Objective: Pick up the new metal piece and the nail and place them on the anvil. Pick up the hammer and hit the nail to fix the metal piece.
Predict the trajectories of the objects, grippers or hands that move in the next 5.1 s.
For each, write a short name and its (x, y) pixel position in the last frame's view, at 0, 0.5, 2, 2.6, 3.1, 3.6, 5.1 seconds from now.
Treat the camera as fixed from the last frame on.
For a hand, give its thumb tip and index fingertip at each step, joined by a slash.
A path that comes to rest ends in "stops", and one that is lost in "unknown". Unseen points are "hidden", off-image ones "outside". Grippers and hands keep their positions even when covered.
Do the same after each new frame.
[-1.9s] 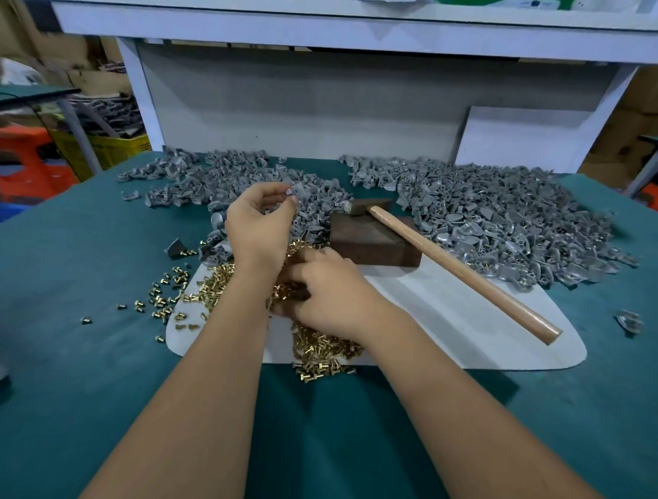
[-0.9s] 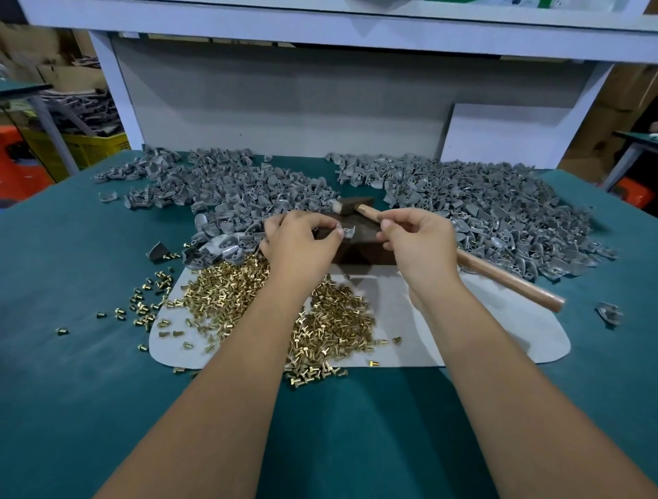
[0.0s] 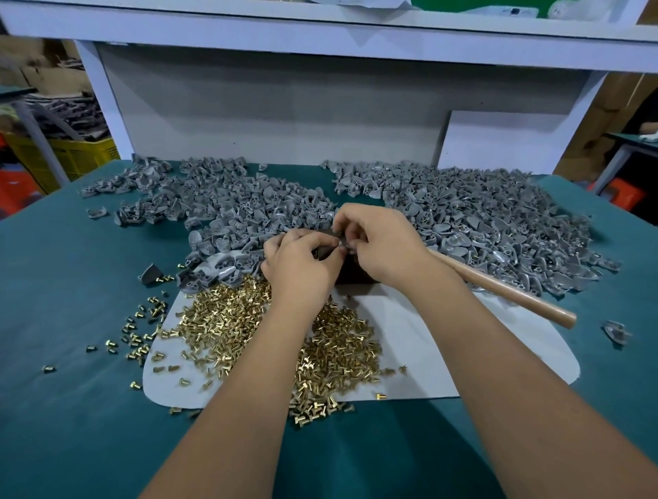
hammer with wooden handle: (447, 262) (447, 262) (447, 262) (444, 276) (468, 277) (466, 278) (455, 285)
right hand: (366, 242)/(335, 235) (362, 246)/(340, 230) (385, 220)/(375, 219) (410, 254)/(426, 264) (434, 274)/(425, 217) (434, 287)/(425, 226) (428, 284)/(424, 225)

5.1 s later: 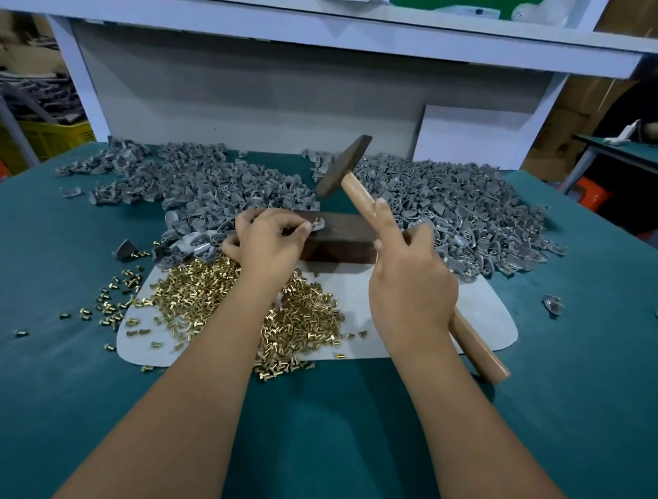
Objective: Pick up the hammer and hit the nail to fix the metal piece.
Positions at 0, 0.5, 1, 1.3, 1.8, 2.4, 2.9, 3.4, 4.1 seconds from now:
hammer with wooden handle: (409, 257) (414, 275) (399, 264) (400, 261) (400, 261) (400, 261) (400, 261) (400, 260) (412, 253)
right hand: (388, 259)/(385, 204) (395, 259)/(395, 214) (367, 222)/(366, 212) (331, 217)/(331, 217) (328, 220)/(325, 226) (324, 221)/(320, 217) (359, 203)/(354, 199) (362, 237)/(380, 255) (384, 253)/(363, 198)

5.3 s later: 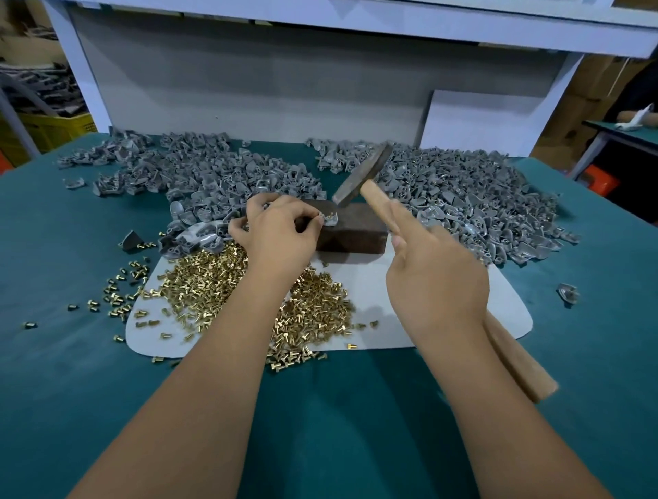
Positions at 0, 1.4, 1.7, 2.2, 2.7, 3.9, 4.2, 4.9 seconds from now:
small gray metal piece: (330, 219) (328, 218) (321, 207) (282, 185) (290, 197) (324, 220) stops
small brass nail: (330, 215) (327, 215) (318, 216) (303, 217) hidden hidden hidden (327, 215)
left hand: (318, 213)/(318, 216) (318, 212)/(316, 215) (312, 204)/(314, 207) (272, 182)/(275, 182) (285, 190)/(288, 190) (316, 215)/(317, 214) stops
right hand: (402, 240)/(395, 194) (403, 233)/(398, 197) (405, 231)/(399, 211) (380, 201)/(380, 185) (314, 219)/(305, 221) (334, 213)/(307, 171) (334, 212)/(306, 161) (348, 202)/(330, 196)

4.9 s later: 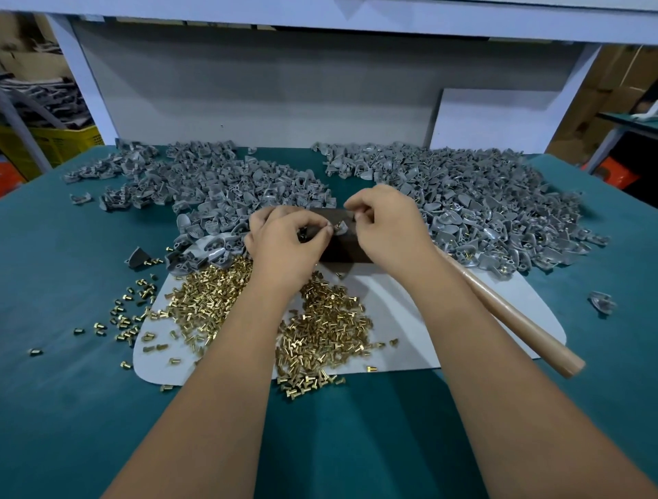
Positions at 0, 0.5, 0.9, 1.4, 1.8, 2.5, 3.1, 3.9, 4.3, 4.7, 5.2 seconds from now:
hammer with wooden handle: (461, 273) (461, 273) (461, 273) (461, 273) (461, 273) (470, 250) (446, 275) (451, 261) (457, 277) (442, 274) (442, 275)
left hand: (331, 223)/(332, 222) (332, 223)/(333, 222) (333, 224)/(333, 223) (333, 223)/(333, 221) (330, 222)/(332, 225) (325, 222)/(323, 224) (328, 223)/(324, 227) (329, 223)/(325, 228) (330, 221)/(331, 232) (336, 218)/(339, 222) (330, 205)/(342, 204)
right hand: (361, 211)/(342, 205) (341, 220)/(336, 226) (340, 220)/(336, 227) (339, 216)/(337, 225) (343, 212)/(335, 220) (426, 219)/(431, 215) (398, 242)/(378, 184) (411, 232)/(397, 172) (419, 242)/(420, 207) (395, 231)/(394, 193) (428, 160)/(419, 145)

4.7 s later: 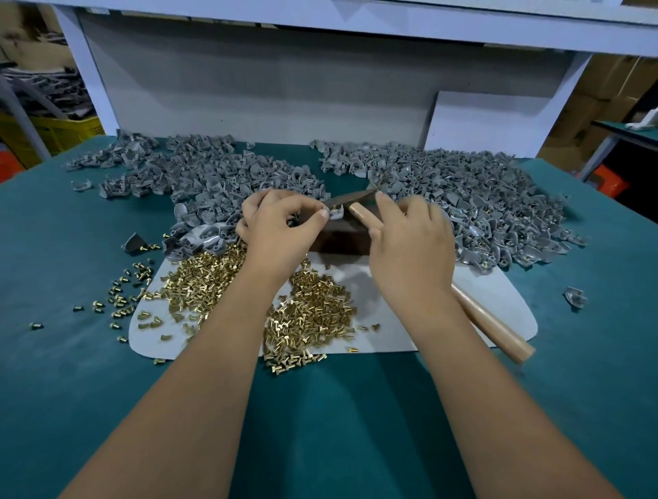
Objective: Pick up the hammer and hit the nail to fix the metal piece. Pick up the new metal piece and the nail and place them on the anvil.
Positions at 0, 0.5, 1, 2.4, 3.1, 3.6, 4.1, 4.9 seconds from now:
small gray metal piece: hidden hidden hidden hidden (296, 205) (316, 217) (331, 225) (330, 221)
left hand: (326, 209)/(329, 213) (320, 195)/(332, 195) (226, 202)/(243, 172) (231, 227)/(253, 218) (287, 205)/(298, 188) (307, 214)/(312, 206) (322, 224)/(327, 220) (320, 217)/(323, 219)
right hand: (382, 223)/(382, 187) (415, 157)/(407, 142) (287, 252)/(278, 238) (281, 273)/(259, 265) (334, 228)/(326, 218) (341, 231)/(329, 214) (344, 228)/(335, 211) (352, 232)/(339, 216)

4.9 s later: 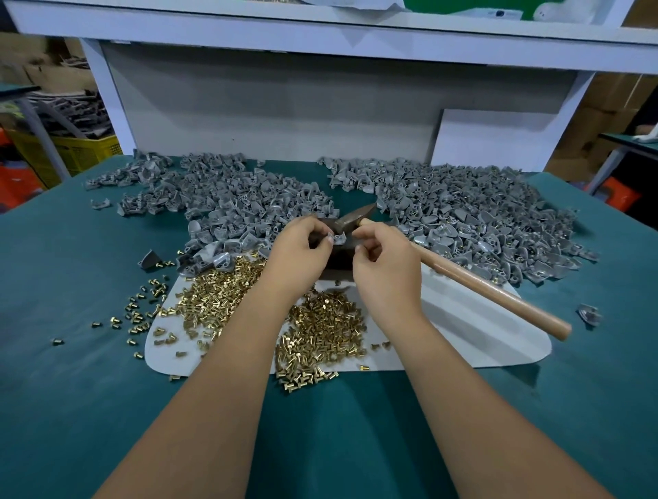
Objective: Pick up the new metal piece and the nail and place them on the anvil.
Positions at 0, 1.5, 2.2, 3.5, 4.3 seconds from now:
small gray metal piece: (339, 239) (353, 239) (347, 251) stops
left hand: (329, 235)/(332, 237) (344, 237)/(350, 232) (339, 251)/(345, 247) stops
right hand: (361, 250)/(349, 234) (379, 239)/(368, 227) (355, 244)/(346, 221) (354, 247)/(345, 221) (357, 249)/(345, 242)

